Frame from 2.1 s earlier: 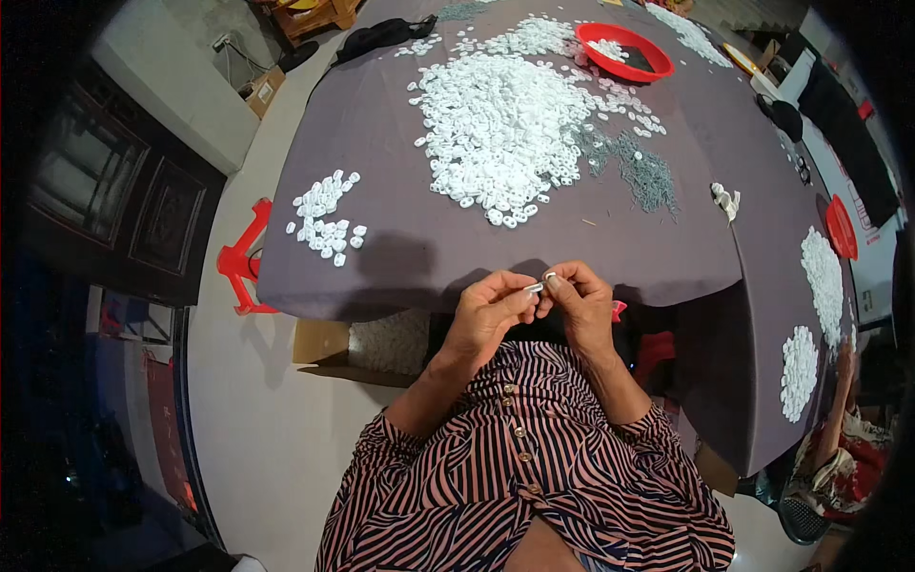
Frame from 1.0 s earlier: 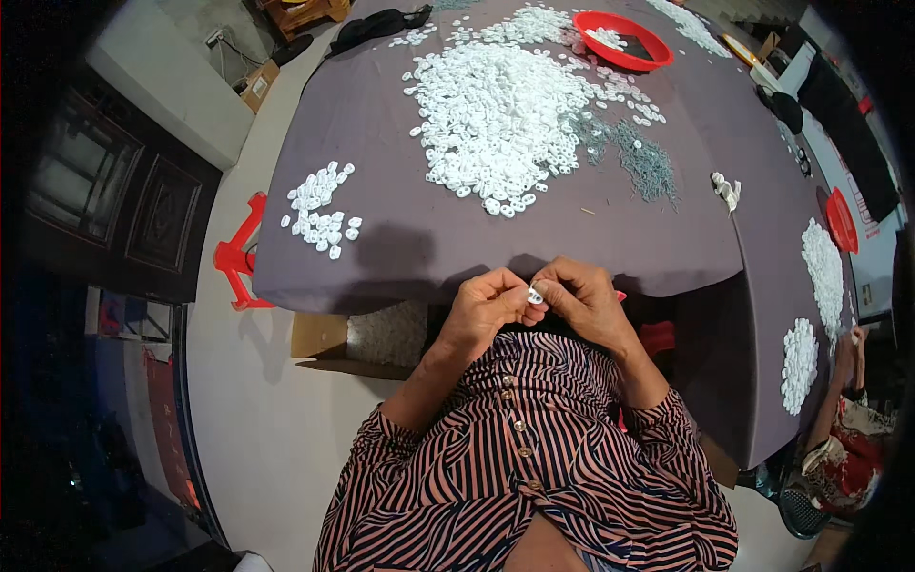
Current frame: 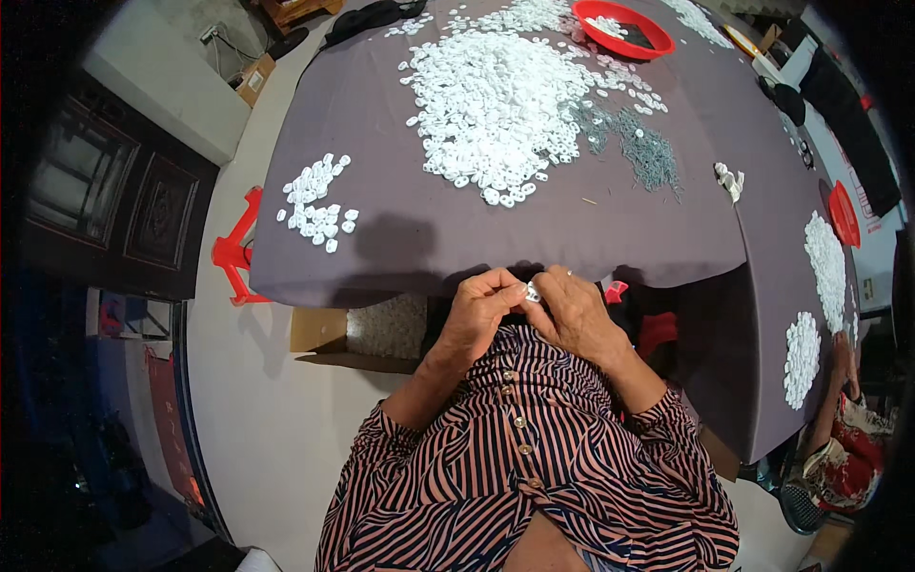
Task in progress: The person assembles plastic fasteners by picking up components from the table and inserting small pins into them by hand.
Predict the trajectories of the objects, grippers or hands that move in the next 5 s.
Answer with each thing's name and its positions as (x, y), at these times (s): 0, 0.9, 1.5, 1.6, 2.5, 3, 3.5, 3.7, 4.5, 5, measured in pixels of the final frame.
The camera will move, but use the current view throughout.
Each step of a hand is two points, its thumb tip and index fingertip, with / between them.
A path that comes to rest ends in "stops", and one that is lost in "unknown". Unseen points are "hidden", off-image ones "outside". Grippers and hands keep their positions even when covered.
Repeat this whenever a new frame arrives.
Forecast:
white oval plastic fastener: (532, 292) (506, 299) (362, 205) (362, 206) (361, 222) stops
left hand: (531, 305)/(535, 311) (506, 307)/(511, 314) (377, 222)/(372, 217) (392, 219)/(387, 212) (494, 205)/(493, 197) (497, 203)/(494, 197) (513, 203)/(515, 197) (506, 201)/(505, 199) (517, 261)/(521, 260) (521, 272)/(519, 274)
right hand: (541, 317)/(555, 307) (512, 324)/(522, 311) (623, 204)/(626, 200) (627, 204)/(630, 199) (644, 205)/(646, 205) (645, 203)/(645, 205) (647, 203)/(645, 208) (649, 204)/(646, 209) (542, 255)/(536, 259) (543, 261)/(535, 265)

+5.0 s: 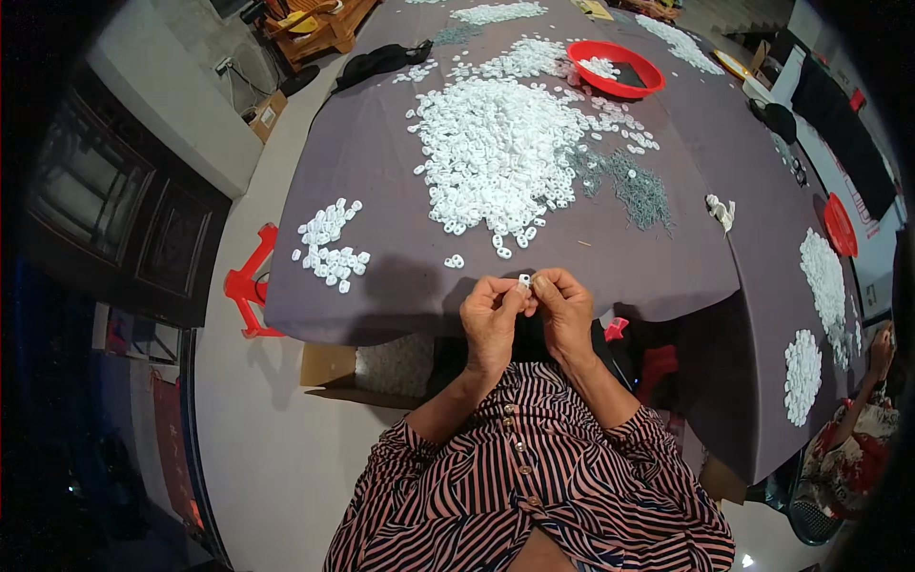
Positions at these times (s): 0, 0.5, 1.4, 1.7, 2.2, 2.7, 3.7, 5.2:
white plastic fastener shell: (523, 280) (547, 276) (542, 279) (546, 285) (550, 292) (547, 288) hidden (545, 289)
left hand: (531, 302)/(530, 305) (554, 297)/(552, 299) (546, 298)/(548, 302) (549, 303)/(558, 308) (557, 313)/(560, 315) (551, 302)/(553, 306) (503, 270)/(501, 257) (548, 305)/(555, 301)
right hand: (552, 292)/(544, 296) (574, 287)/(566, 294) (577, 291)/(560, 297) (567, 298)/(552, 296) (568, 304)/(565, 307) (566, 303)/(564, 305) (586, 293)/(585, 301) (590, 295)/(587, 302)

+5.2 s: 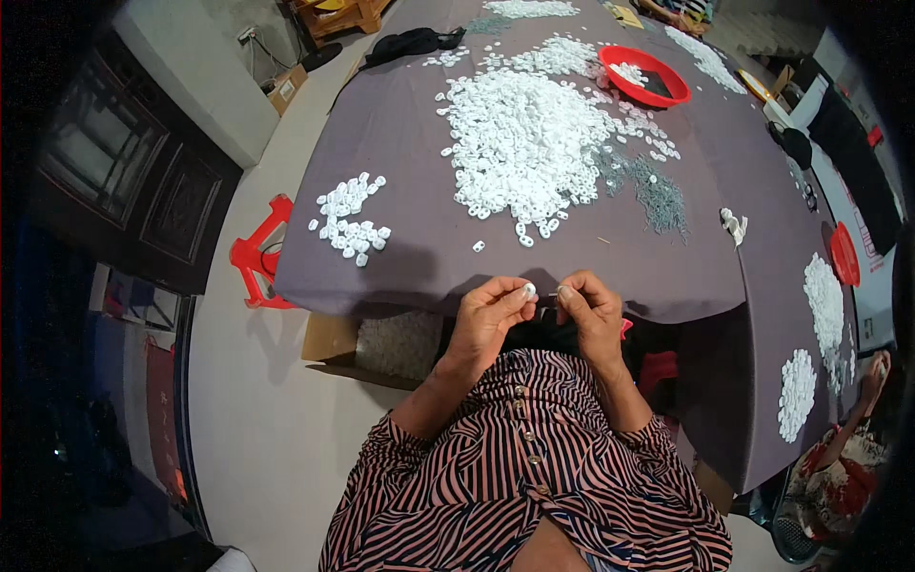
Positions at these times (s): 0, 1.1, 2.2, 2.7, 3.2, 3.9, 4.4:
white plastic fastener shell: (530, 290) (540, 321) (538, 327) (536, 321) (537, 321) (538, 323) (526, 322)
small metal spring pin: (552, 295) (548, 313) hidden hidden hidden hidden hidden
left hand: (532, 308)/(540, 304) (540, 324)/(546, 334) (537, 326)/(538, 337) (535, 323)/(536, 334) (535, 323)/(538, 336) (534, 325)/(539, 335) (527, 324)/(531, 335)
right hand: (577, 302)/(572, 309) (569, 322)/(572, 329) (560, 328)/(559, 339) (561, 323)/(556, 334) (562, 328)/(558, 332) (563, 323)/(559, 335) (566, 311)/(564, 324)

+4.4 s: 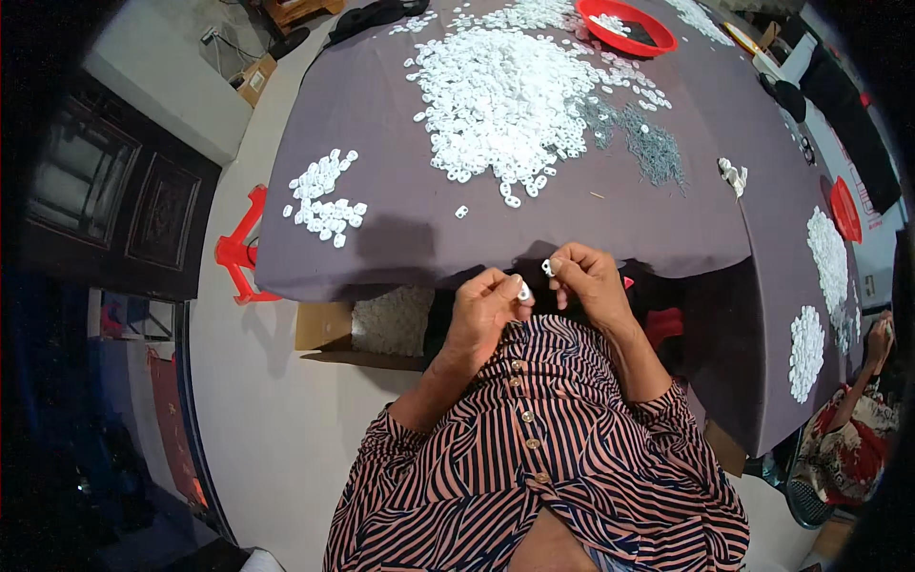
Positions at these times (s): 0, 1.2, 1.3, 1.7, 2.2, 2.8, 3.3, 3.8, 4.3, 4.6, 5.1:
white plastic fastener shell: (523, 292) hidden hidden (469, 223) (490, 234) (483, 232) (506, 247) (519, 254) (523, 259) stops
white two-hole plastic insert: (548, 267) (580, 220) (582, 224) (583, 215) stops
thin wooden pick: (598, 194) (598, 194) (598, 194) (598, 194) hidden hidden (542, 241) (535, 245) (528, 248) stops
left hand: (525, 294)/(530, 305) (463, 225)/(458, 231) (469, 230)/(466, 233) (472, 235)/(480, 245) (495, 249)/(503, 254) (486, 241)/(494, 243) (511, 255)/(521, 256) (521, 260)/(534, 267) (526, 264)/(535, 272) (529, 267)/(537, 275) (530, 268)/(539, 278)
right hand: (564, 277)/(563, 291) (595, 235)/(597, 235) (597, 241)/(601, 239) (588, 228)/(598, 227) (591, 213)/(595, 206) (598, 211)/(602, 205) (567, 250)/(566, 247) unknown

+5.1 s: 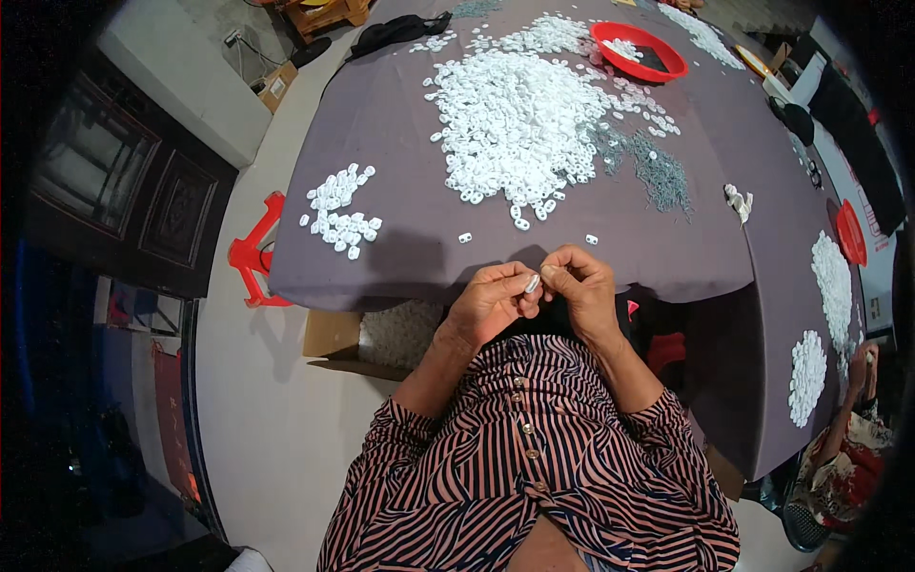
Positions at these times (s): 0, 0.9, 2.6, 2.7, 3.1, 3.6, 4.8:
white plastic fastener shell: (532, 283) (531, 291) (512, 217) (512, 217) (519, 225) stops
thin wooden pick: (539, 275) (538, 281) (520, 212) (520, 212) (523, 216) stops
left hand: (537, 289)/(545, 299) (536, 296)/(543, 304) (515, 226)/(521, 228) (515, 226)/(521, 229) (522, 231)/(526, 234) stops
right hand: (558, 283)/(556, 289) (556, 288)/(556, 296) (535, 223)/(536, 229) (536, 223)/(537, 229) (537, 228)/(538, 234) stops

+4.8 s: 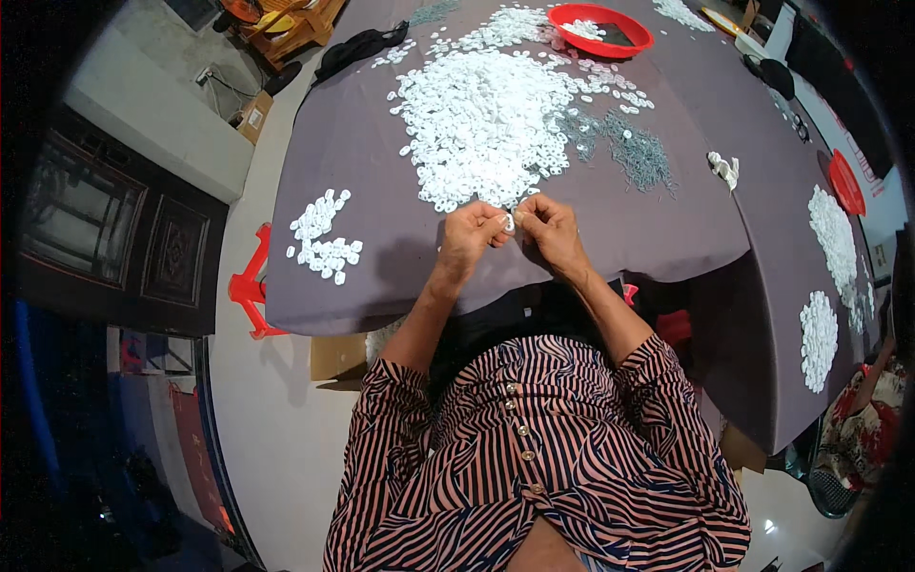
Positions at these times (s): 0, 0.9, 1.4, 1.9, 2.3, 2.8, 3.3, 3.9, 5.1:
thin wooden pick: (515, 217) hidden hidden (512, 227) (507, 232) (508, 234) (507, 236) hidden hidden
left hand: (514, 229)/(517, 231) (511, 228)/(512, 228) (508, 231)/(509, 230) (507, 240)/(515, 244) (501, 243)/(510, 247) stops
right hand: (528, 226)/(531, 233) (529, 240)/(527, 246) (529, 242)/(533, 250) (534, 230)/(531, 232) (530, 240)/(532, 246) (530, 246)/(535, 247) (531, 250)/(532, 250) (526, 252)/(530, 250) (532, 254)/(536, 255)

